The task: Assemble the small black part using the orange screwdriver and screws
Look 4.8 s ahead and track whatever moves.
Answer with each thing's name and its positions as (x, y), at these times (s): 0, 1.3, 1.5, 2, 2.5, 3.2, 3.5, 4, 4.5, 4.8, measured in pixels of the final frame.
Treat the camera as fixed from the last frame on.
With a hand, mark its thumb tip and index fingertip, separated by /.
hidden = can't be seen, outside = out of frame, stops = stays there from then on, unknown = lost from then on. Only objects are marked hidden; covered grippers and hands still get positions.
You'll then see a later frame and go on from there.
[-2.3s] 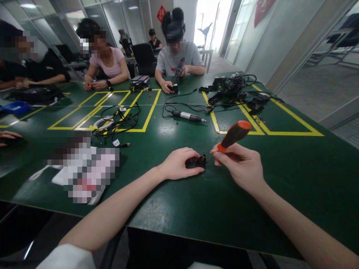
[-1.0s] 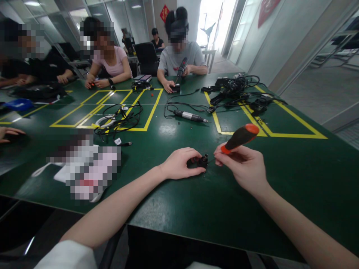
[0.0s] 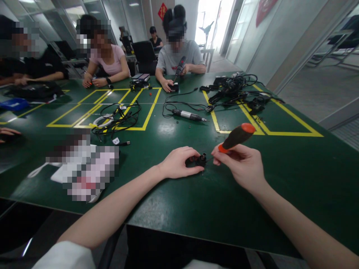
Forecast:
orange and black screwdriver: (230, 142) (227, 135) (229, 143) (232, 141) (229, 140) (226, 134) (228, 141) (230, 140) (229, 143) (226, 134)
right hand: (209, 154)/(214, 155) (217, 147)/(213, 150) (208, 155)/(214, 154) (210, 153)/(215, 154) (209, 153)/(214, 154) (214, 148)/(212, 148) (210, 153)/(214, 155) (209, 153)/(213, 155) (209, 154)/(214, 155) (216, 150)/(213, 148)

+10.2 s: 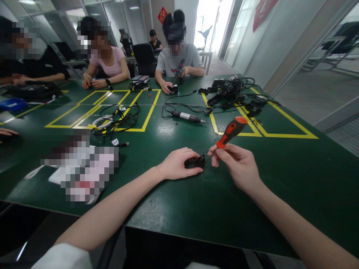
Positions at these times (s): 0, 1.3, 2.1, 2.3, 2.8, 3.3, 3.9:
orange and black screwdriver: (225, 137) (226, 140) (228, 144) (226, 141) (227, 141) (229, 140) (226, 138)
right hand: (215, 149)/(210, 152) (212, 151)/(211, 156) (210, 155)/(213, 157) (213, 152)/(210, 155) (213, 152)/(211, 155) (213, 151)/(213, 154) (216, 151)/(211, 152)

